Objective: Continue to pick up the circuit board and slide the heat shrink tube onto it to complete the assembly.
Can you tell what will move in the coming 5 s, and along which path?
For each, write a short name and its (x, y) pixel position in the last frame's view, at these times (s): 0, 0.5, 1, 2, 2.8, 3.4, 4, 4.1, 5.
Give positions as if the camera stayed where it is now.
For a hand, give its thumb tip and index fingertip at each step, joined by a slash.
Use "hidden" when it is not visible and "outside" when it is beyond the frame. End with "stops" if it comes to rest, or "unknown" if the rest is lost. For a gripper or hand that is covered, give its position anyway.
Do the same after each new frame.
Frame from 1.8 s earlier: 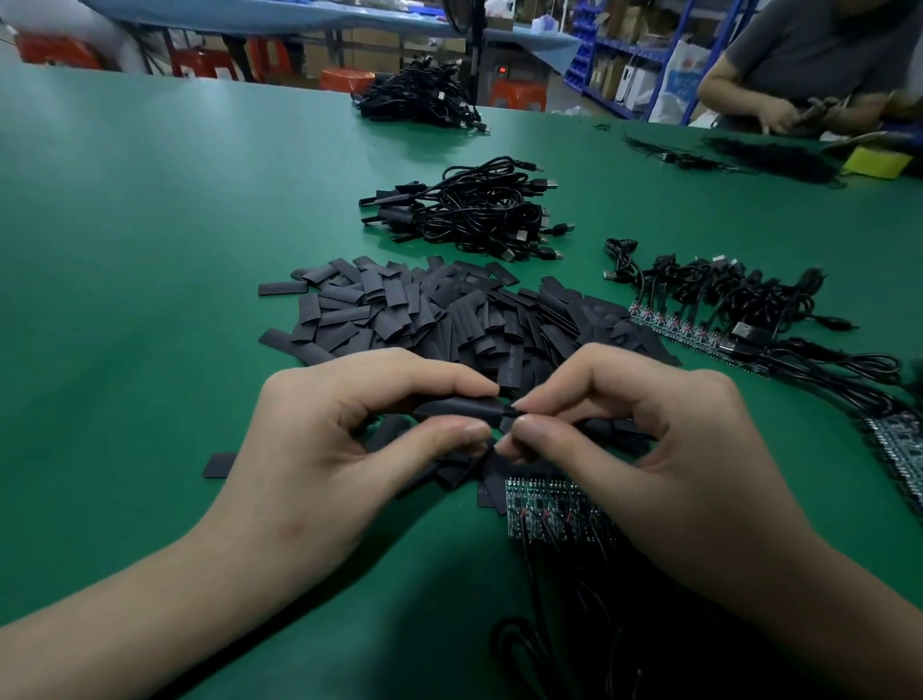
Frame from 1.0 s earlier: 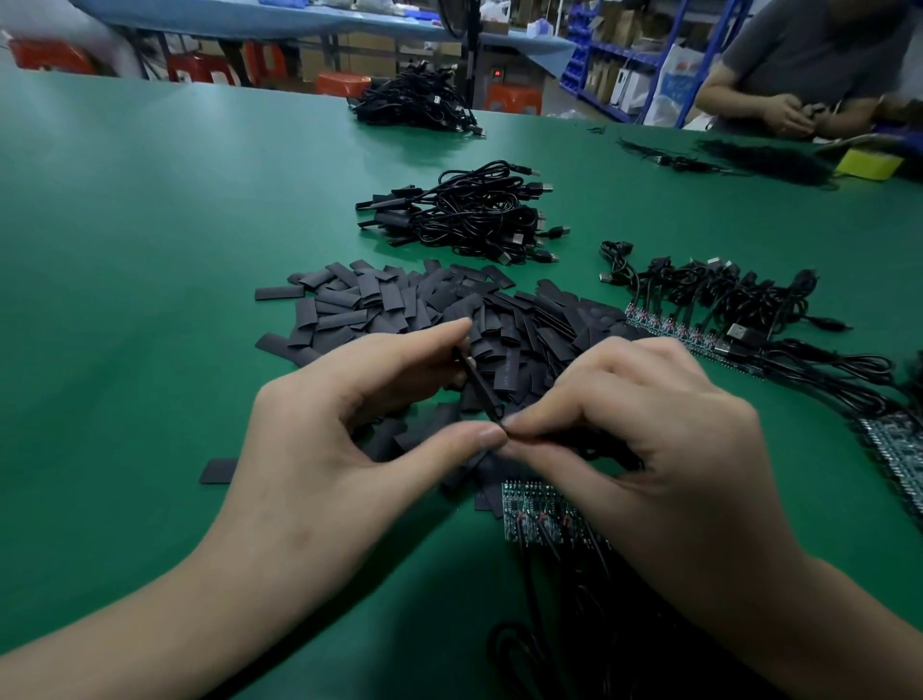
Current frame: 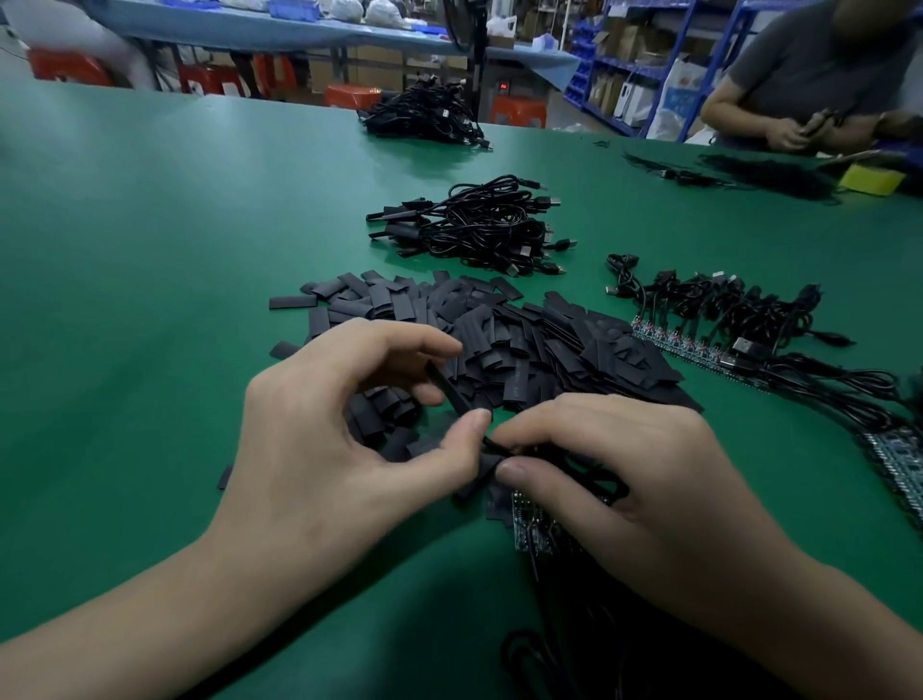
black cable with small circuit board: (487, 440) (507, 417) (571, 298) (430, 207) hidden hidden hidden hidden hidden
black heat shrink tube: (448, 391) (474, 368) (527, 272) (376, 208) (386, 213) (386, 213) hidden hidden hidden
circuit board strip with black cables: (537, 525) (537, 525) (537, 525) (537, 525) (528, 487) (546, 460) (530, 508) (532, 509) (556, 514)
black cable with small circuit board: (521, 522) (521, 522) (521, 522) (521, 522) (487, 480) (485, 465) (483, 409) (494, 414) (542, 393)
left hand: (480, 418)/(463, 349) (491, 434)/(460, 292) (492, 426)/(499, 387) (498, 452)/(508, 454) (493, 432)/(484, 458) (497, 442)/(499, 460) (516, 409)/(485, 424) (504, 419)/(489, 425) (485, 466)/(487, 441)

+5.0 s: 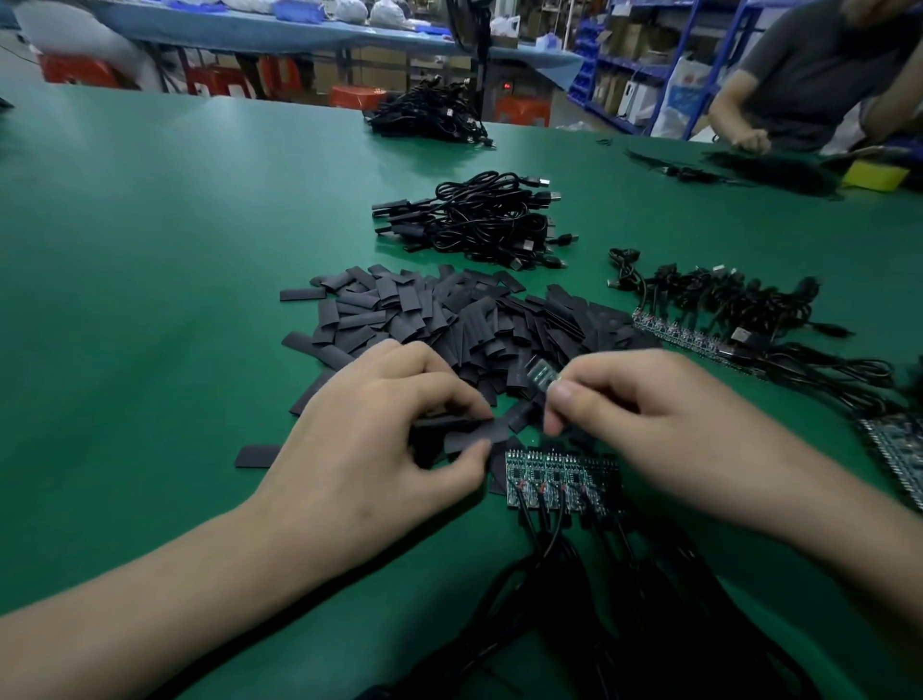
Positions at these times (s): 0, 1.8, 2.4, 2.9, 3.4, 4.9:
black cable with small circuit board: (544, 377) (541, 443) (541, 432) (538, 446) (533, 441) (515, 421)
black heat shrink tube: (476, 436) (493, 447) (491, 433) (491, 438) (488, 438) (477, 419)
left hand: (490, 445)/(492, 422) (525, 478)/(519, 447) (509, 440)/(528, 411) (511, 458)/(522, 422) (510, 467)/(517, 421) (504, 439)/(513, 404)
right hand: (544, 385)/(542, 431) (533, 419)/(577, 492) (544, 418)/(574, 483) (526, 421)/(567, 488) (535, 428)/(563, 484) (519, 427)/(524, 422)

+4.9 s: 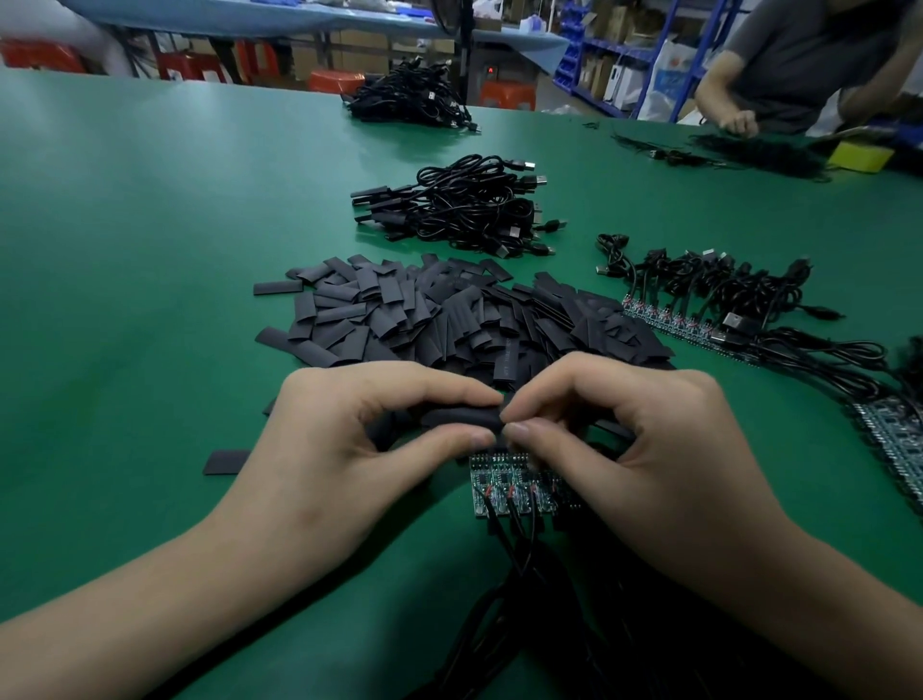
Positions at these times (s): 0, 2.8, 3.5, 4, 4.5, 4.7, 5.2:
circuit board strip with black cables: (519, 485) (519, 485) (486, 478) (487, 475) (522, 428) stops
black cable with small circuit board: (502, 419) (482, 397) (420, 109) (399, 179) (368, 192) stops
black heat shrink tube: (461, 419) (445, 364) (393, 116) (355, 184) (342, 186) stops
black cable with small circuit board: (480, 486) (480, 486) (433, 493) (434, 490) (449, 451) (456, 444) (463, 443)
left hand: (490, 439)/(499, 401) (496, 384)/(454, 299) (550, 500)/(499, 453) (550, 527)/(492, 442) (492, 425)/(462, 379) (481, 421)/(471, 368) (483, 409)/(487, 362)
right hand: (506, 425)/(511, 420) (509, 440)/(507, 432) (442, 106)/(442, 107) (399, 165)/(402, 161) (481, 437)/(479, 427) (483, 420)/(489, 421) (474, 434)/(488, 446)

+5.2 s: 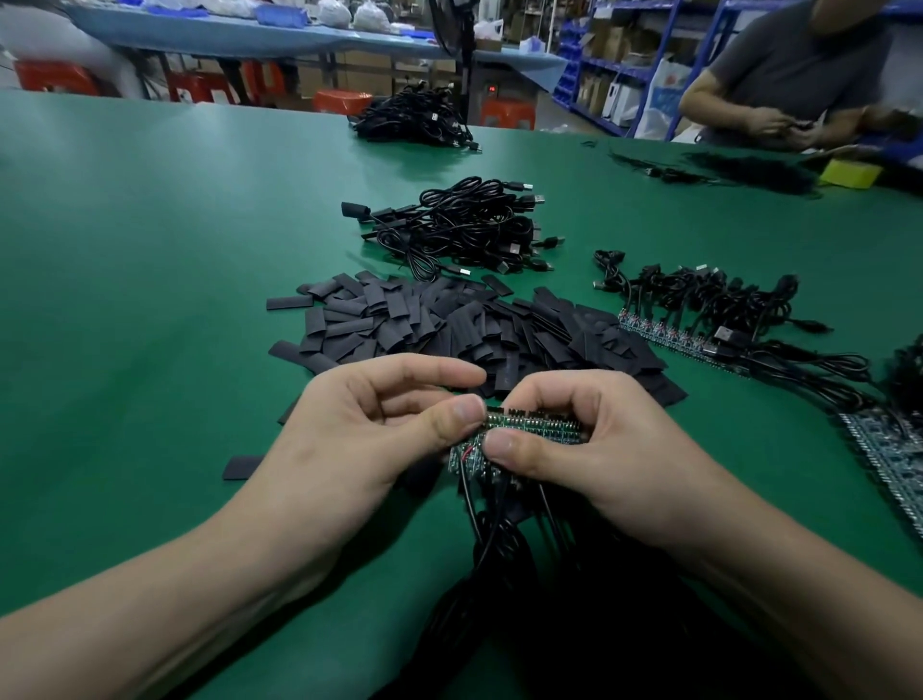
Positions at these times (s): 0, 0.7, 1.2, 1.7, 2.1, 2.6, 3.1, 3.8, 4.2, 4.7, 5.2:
circuit board strip with black cables: (525, 436) (572, 397) (658, 413) (621, 436) (592, 453) stops
black cable with small circuit board: (466, 447) (466, 471) (455, 462) (458, 414) (514, 354) (505, 396) (507, 398) (497, 419) (497, 432) (507, 445) (490, 414)
black heat shrink tube: hidden hidden hidden hidden hidden (451, 416) (462, 431) (444, 417) (448, 429) (468, 448) (446, 413)
left hand: (485, 415)/(488, 373) (503, 450)/(494, 422) (486, 430)/(486, 405) (460, 398)/(454, 372) (471, 393)/(435, 388) (468, 455)/(459, 407) (506, 459)/(488, 408) (475, 435)/(468, 403) (479, 450)/(474, 414) (491, 463)/(492, 427) (477, 430)/(479, 398)
right hand: (476, 440)/(489, 451) (570, 402)/(564, 398) (618, 436)/(626, 431) (457, 427)/(465, 442) (498, 381)/(515, 409) (491, 416)/(523, 445) (491, 418)/(503, 454) (512, 405)/(527, 428) (507, 421)/(524, 443) (505, 427)/(520, 444) (508, 423)/(508, 422)

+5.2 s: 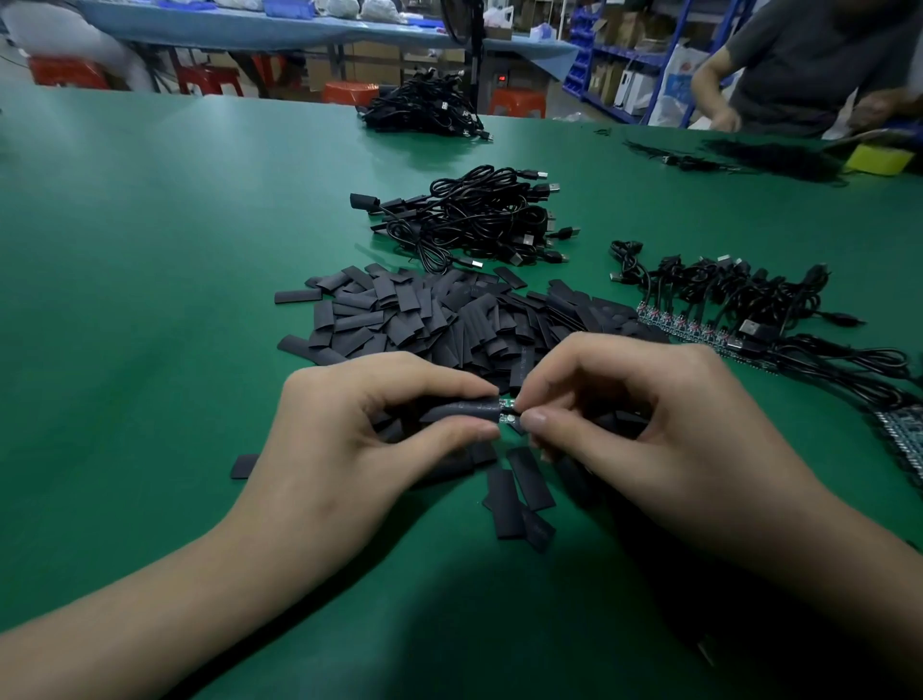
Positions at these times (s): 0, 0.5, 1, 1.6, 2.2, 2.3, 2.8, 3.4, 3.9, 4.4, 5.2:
circuit board strip with black cables: (616, 455) (616, 455) (616, 455) (616, 455) (616, 455) (616, 455) (616, 455) (616, 455) (616, 455) (616, 455) (638, 461)
black cable with small circuit board: (389, 206) (389, 206) (389, 206) (389, 206) (389, 206) (389, 206) (389, 206) (382, 200) (446, 104) hidden hidden
black cable with small circuit board: (508, 413) (515, 413) (513, 422) (504, 413) (493, 411) (503, 385) (454, 143) (397, 236) hidden hidden hidden
black heat shrink tube: (461, 411) (474, 415) (478, 419) (479, 374) (461, 350) (459, 331) (420, 147) (365, 235) hidden hidden hidden
left hand: (494, 429)/(496, 396) (500, 430)/(503, 396) (496, 424)/(502, 392) (502, 414)/(479, 319) (481, 390)/(444, 297) (476, 394)/(443, 291) (505, 433)/(507, 360) (508, 437)/(506, 370) (510, 445)/(511, 372) (509, 430)/(508, 369) (523, 454)/(529, 401)
right hand: (526, 422)/(526, 421) (518, 422)/(523, 399) (512, 427)/(512, 444) (513, 426)/(509, 429) (495, 457)/(505, 423) (519, 428)/(524, 401) (466, 149)/(461, 133) (417, 238)/(437, 230) (453, 134)/(459, 110) (390, 173)/(399, 146) (604, 462)/(618, 440)

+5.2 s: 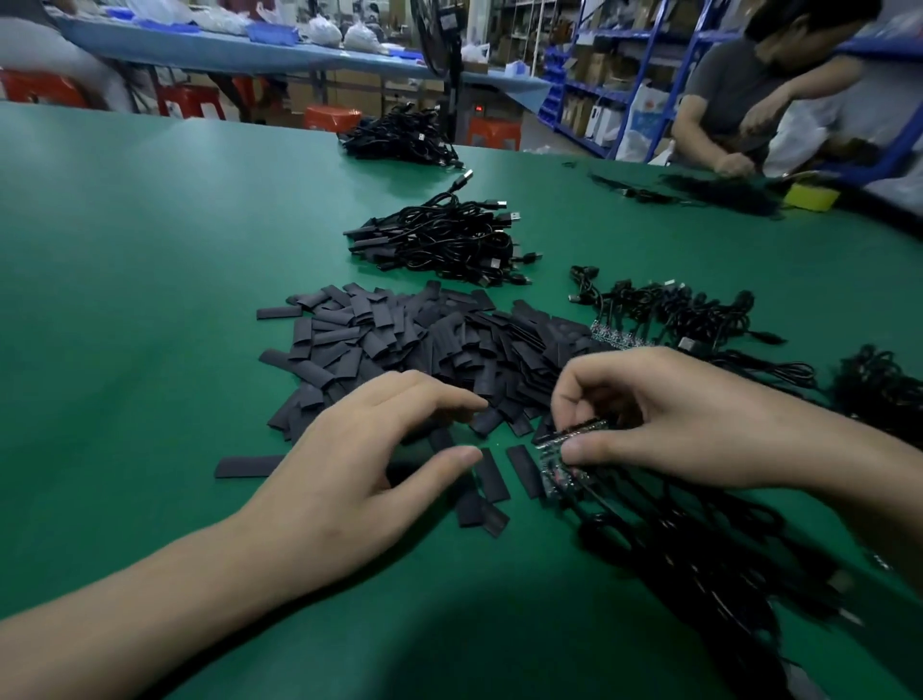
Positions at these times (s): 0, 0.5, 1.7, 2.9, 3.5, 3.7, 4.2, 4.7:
circuit board strip with black cables: (574, 452) (493, 424) (535, 472) stops
black cable with small circuit board: (551, 462) (455, 427) (441, 393) (505, 404) (503, 393) (495, 380) (486, 431) (491, 447)
black heat shrink tube: hidden hidden hidden (444, 477) (432, 453) (448, 427) (437, 423) (448, 442)
left hand: (478, 448)/(486, 404) (458, 435)/(459, 381) (459, 410)/(455, 379) (479, 495)/(485, 477) (479, 454)/(476, 410) (465, 442)/(466, 400) (455, 441)/(465, 390) (467, 462)/(480, 411)
right hand: (550, 456)/(561, 436) (468, 431)/(469, 425) (492, 414)/(480, 406) (489, 441)/(510, 451) (478, 433)/(488, 454) (499, 397)/(490, 443) (491, 418)/(533, 471) (496, 433)/(527, 476)

